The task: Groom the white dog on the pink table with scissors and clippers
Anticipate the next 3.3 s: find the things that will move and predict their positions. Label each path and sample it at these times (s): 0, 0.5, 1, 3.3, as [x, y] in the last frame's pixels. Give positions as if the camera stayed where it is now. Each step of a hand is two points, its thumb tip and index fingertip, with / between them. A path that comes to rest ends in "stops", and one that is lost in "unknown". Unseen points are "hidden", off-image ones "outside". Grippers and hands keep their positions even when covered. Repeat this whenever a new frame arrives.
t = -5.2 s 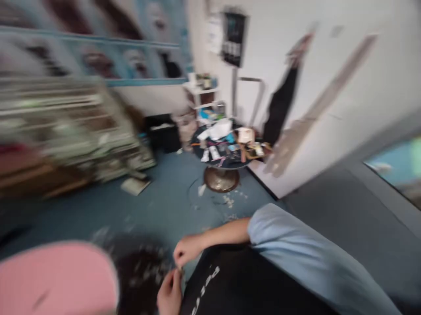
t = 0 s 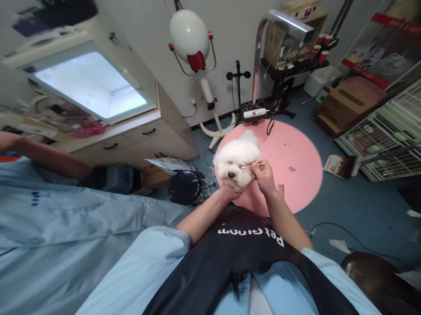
cotton swab: [249, 166] [246, 163] [245, 154] [226, 127]
right hand: [252, 162]/[256, 167] [250, 155]/[252, 161] [245, 149]/[251, 153] [223, 117]/[230, 125]

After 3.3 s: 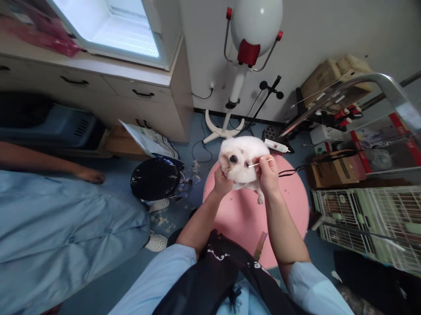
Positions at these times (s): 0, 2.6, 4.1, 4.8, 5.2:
cotton swab: [255, 164] hidden [273, 218] [276, 217] [277, 220]
fluffy white dog: [245, 161] hidden [259, 200] stops
right hand: [260, 155]/[258, 163] [258, 192]/[255, 190] [285, 222]/[275, 218] [285, 215]/[277, 214] [287, 215]/[279, 215]

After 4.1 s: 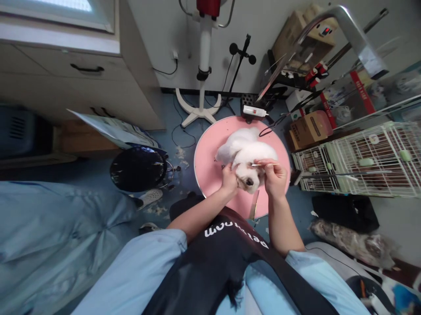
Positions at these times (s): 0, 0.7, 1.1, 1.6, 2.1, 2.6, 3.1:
cotton swab: [258, 164] [261, 164] [262, 167] [260, 168] [261, 168] [264, 169] [268, 164]

